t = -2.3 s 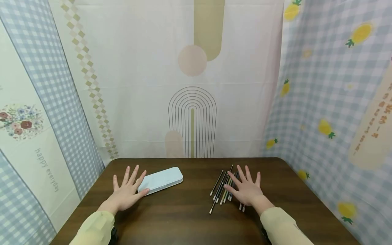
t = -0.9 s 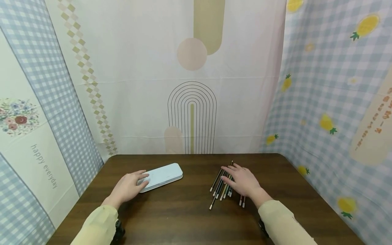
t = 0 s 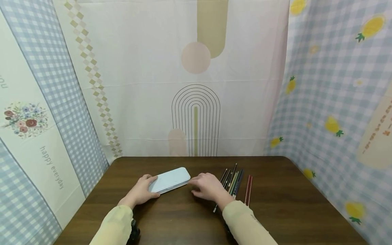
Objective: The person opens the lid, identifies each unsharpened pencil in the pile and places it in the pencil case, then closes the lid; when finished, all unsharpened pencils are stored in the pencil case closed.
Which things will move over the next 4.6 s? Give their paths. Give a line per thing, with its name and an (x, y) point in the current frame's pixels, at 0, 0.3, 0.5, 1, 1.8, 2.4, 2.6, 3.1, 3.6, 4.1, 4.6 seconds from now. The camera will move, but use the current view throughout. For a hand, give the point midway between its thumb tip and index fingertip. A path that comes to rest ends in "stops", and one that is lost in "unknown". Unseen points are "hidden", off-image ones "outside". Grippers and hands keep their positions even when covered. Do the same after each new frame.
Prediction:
light blue pencil case: (169, 180) (174, 184) (175, 185) (175, 185) stops
left hand: (161, 185) (165, 188) (168, 188) (168, 188) (166, 190) stops
right hand: (192, 186) (189, 188) (188, 190) (185, 191) (180, 193) stops

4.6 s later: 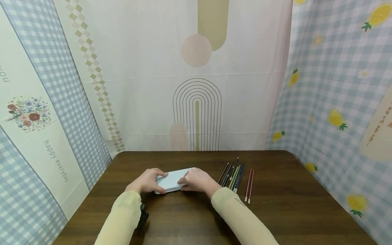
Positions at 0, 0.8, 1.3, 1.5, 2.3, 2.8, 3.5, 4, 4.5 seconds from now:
left hand: (168, 183) (169, 183) (168, 183) (168, 183) (168, 184) (168, 184) (164, 181) (160, 181) (156, 185)
right hand: (182, 186) (185, 186) (185, 186) (185, 186) (185, 185) (185, 184) (195, 179) (198, 177) (198, 176)

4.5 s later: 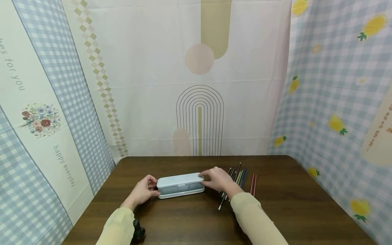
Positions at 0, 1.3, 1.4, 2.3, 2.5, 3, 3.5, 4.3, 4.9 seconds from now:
left hand: (160, 189) (165, 181) stops
right hand: (201, 180) (204, 167) (204, 166) (205, 165) (204, 171) (204, 179) (204, 180) (206, 178) (235, 175)

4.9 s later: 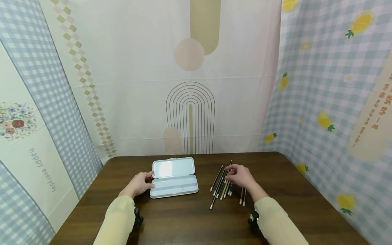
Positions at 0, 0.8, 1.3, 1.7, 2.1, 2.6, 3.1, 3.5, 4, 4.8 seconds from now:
right hand: (227, 174) (247, 184) (248, 185) (247, 186) (248, 186) (248, 187) (249, 187) stops

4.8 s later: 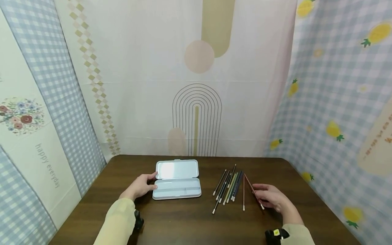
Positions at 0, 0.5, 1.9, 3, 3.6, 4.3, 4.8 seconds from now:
red pencil with eraser: (254, 191) (254, 188) (232, 179) (192, 180) (182, 181) (179, 185) (178, 186)
right hand: (255, 190) (256, 188) (235, 182) (202, 184) (191, 182) (186, 184) (185, 186)

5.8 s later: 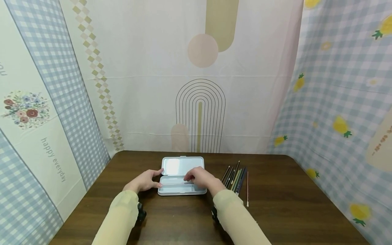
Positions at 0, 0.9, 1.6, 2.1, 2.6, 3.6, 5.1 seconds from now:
right hand: (189, 181) (191, 178) (198, 176) (207, 175) (228, 171) (249, 181) (249, 187)

